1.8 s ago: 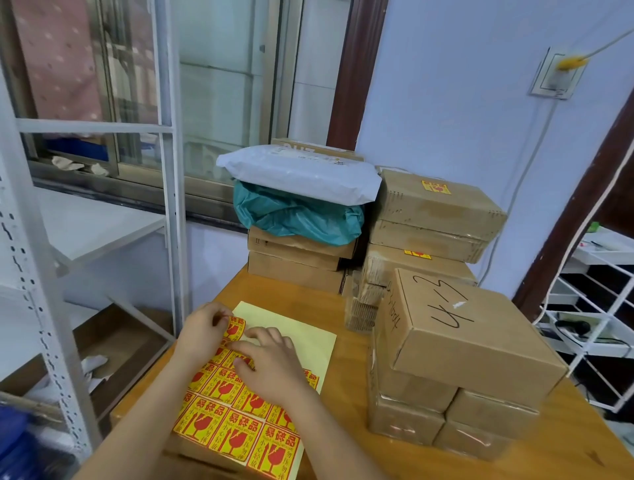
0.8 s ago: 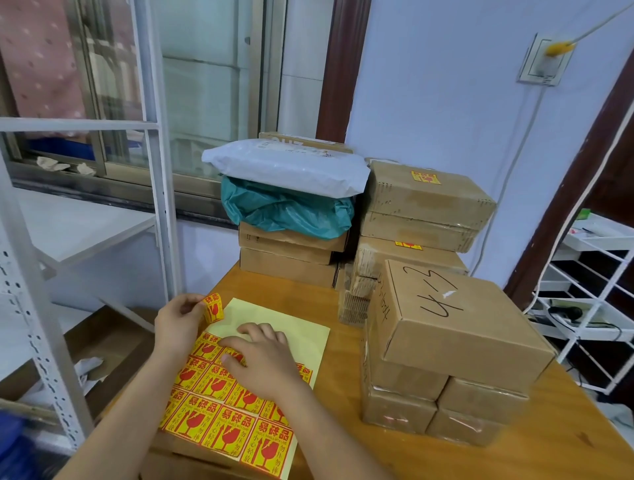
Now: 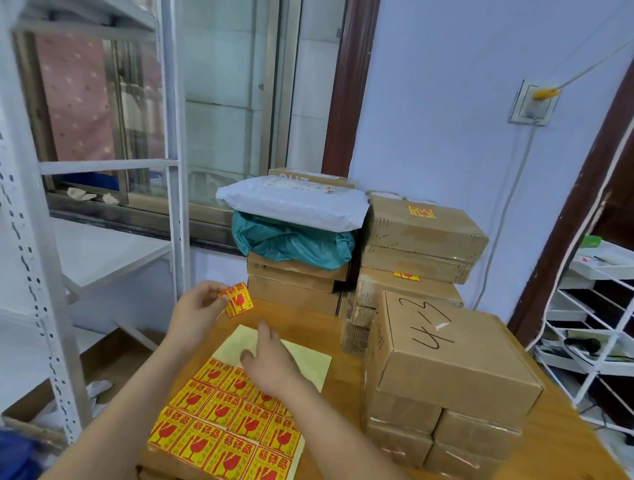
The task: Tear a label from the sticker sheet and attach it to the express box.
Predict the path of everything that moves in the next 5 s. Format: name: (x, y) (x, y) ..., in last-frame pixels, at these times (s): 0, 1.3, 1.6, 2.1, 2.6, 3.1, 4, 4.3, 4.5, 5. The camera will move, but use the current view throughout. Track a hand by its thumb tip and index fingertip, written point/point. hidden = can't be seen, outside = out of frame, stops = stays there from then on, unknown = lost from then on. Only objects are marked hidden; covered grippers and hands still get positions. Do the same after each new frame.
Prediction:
yellow and red fragile sticker: (236, 299) (463, 296) (451, 318) (444, 325) (440, 324) (439, 324) (434, 325) stops
left hand: (226, 294)/(232, 291) (439, 281)/(449, 276) (429, 301)/(434, 295) (434, 315)/(431, 300) (426, 311)/(429, 300) (426, 317)/(429, 302) (427, 312)/(406, 299) (430, 307)/(405, 297) (425, 308)/(403, 300) (425, 315)/(408, 292)
right hand: (241, 346)/(260, 314) (477, 286)/(470, 303) (462, 305)/(467, 327) (456, 322)/(467, 340) (446, 319)/(464, 335) (445, 320)/(463, 331) (438, 321)/(448, 312) (435, 315)/(451, 316) (442, 317)/(445, 314) (438, 320)/(442, 309)

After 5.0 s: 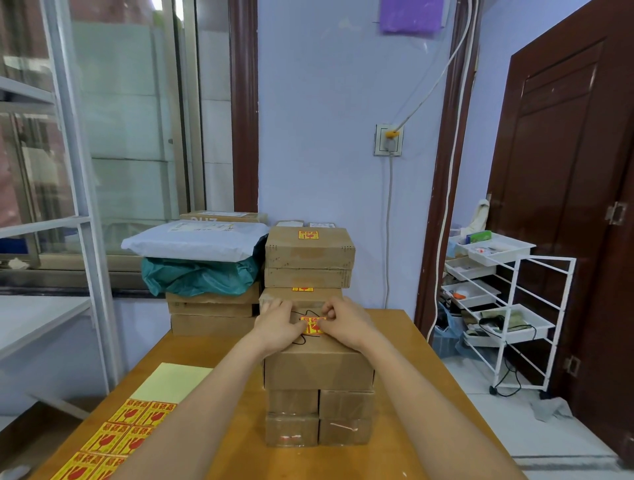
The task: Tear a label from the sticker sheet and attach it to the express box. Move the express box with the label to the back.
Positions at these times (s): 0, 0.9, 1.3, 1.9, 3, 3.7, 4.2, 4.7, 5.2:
yellow and red fragile sticker: (313, 325) (316, 322) (316, 322) (333, 295) (426, 314) (392, 327) (384, 314) (377, 304) (371, 297)
cardboard box marked 4-3: (318, 351) (318, 351) (318, 351) (338, 318) (431, 332) (399, 340) (388, 326) (379, 316) (373, 308)
left hand: (305, 317)/(296, 301) (280, 318)/(286, 289) (267, 324)/(268, 319) (278, 296)/(300, 302) (396, 312)/(399, 310) unknown
right hand: (314, 319)/(321, 310) (355, 314)/(340, 299) (370, 321)/(370, 315) (388, 301)/(368, 307) (463, 329)/(461, 316) (426, 332)/(422, 319) (413, 318)/(413, 311) (405, 308)/(403, 304) (398, 303)/(396, 300)

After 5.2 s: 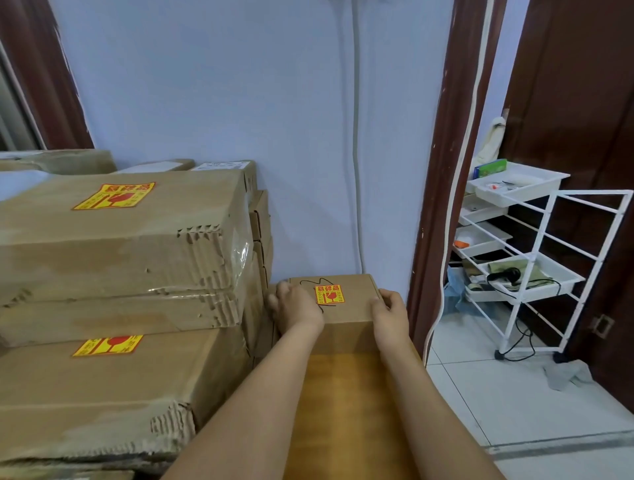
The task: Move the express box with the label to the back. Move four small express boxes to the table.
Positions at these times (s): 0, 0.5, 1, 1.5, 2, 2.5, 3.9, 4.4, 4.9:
cardboard box marked 4-3: (334, 313) (331, 304) (321, 328) stops
left hand: (305, 300)/(301, 293) (312, 300)/(307, 294) (366, 344)/(350, 333) outside/(300, 431) outside outside outside outside unknown
right hand: (377, 299)/(374, 292) (374, 295)/(370, 286) (397, 306)/(382, 327) (338, 455)/(311, 458) outside outside outside outside outside

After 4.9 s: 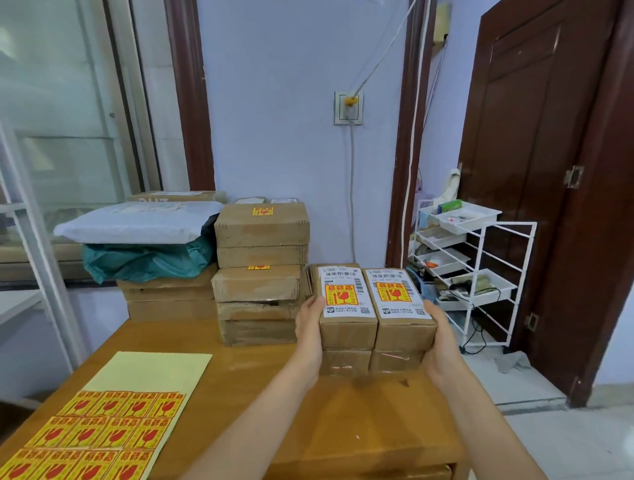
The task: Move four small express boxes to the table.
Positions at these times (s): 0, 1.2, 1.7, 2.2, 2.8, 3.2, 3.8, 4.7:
bunch of four small cardboard boxes: (373, 320) (370, 263) (357, 251) (346, 246) (341, 244) (342, 243) (337, 242) (337, 238)
left hand: (325, 289)/(325, 297) (337, 249)/(336, 260) (318, 250)/(328, 250) (319, 248)/(316, 249) (322, 254)/(309, 252) (334, 269)/(313, 257) (325, 268)/(305, 257) (328, 265)/(306, 257)
right hand: (421, 300)/(402, 303) (406, 256)/(393, 255) (388, 247)/(378, 247) (377, 247)/(367, 247) (367, 250)/(364, 246) (368, 259)/(372, 251) (355, 260)/(364, 249) (355, 259)/(362, 248)

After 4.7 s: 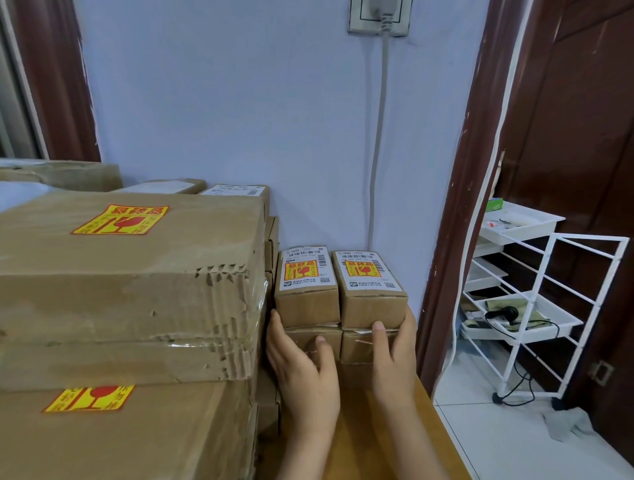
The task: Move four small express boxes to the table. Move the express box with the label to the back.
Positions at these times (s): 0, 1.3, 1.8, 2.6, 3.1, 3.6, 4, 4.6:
bunch of four small cardboard boxes: (341, 304) (313, 366) stops
pair of stacked flat cardboard boxes: (121, 287) (121, 287) (121, 287) (119, 285) (132, 265) (259, 246) (474, 365) outside
left hand: (318, 335)/(273, 310) (336, 416)/(324, 374) (384, 459)/(375, 404) outside outside outside/(10, 101) (269, 275)/(268, 259) outside/(326, 458)
right hand: (377, 322)/(393, 298) (387, 403)/(387, 376) (372, 420)/(349, 401) (246, 231)/(257, 248) (247, 201)/(232, 226) (476, 202)/(436, 188) outside/(632, 268) outside

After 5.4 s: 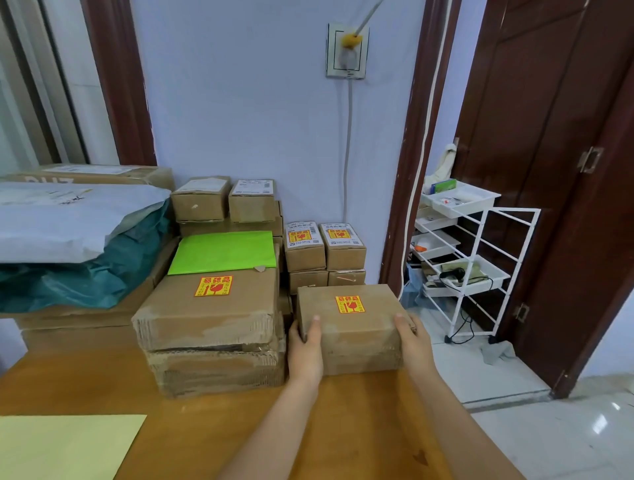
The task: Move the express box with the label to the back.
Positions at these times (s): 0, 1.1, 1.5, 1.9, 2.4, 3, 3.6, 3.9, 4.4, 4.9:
pair of stacked flat cardboard boxes: (353, 329) (351, 319) (353, 329) (329, 355) stops
worn flat cardboard box with fragile sticker: (208, 310) (208, 310) (208, 310) (208, 310) (206, 315) (201, 312) (206, 328) (216, 329) (254, 336) (332, 281)
left hand: (316, 314)/(300, 316) (312, 307)/(292, 310) (326, 312)/(314, 305) (304, 270)/(297, 255) (182, 285)/(167, 275) (163, 290)/(155, 278) (159, 307)/(157, 295) (164, 309)/(154, 295) (195, 316)/(200, 303) (274, 265)/(273, 246)
right hand: (398, 312)/(396, 309) (383, 302)/(389, 304) (386, 307)/(385, 302) (348, 269)/(345, 259) (271, 281)/(279, 271) (260, 279)/(268, 275) (275, 294)/(274, 291) (286, 300)/(283, 290) (329, 315)/(324, 291) (396, 279)/(399, 251)

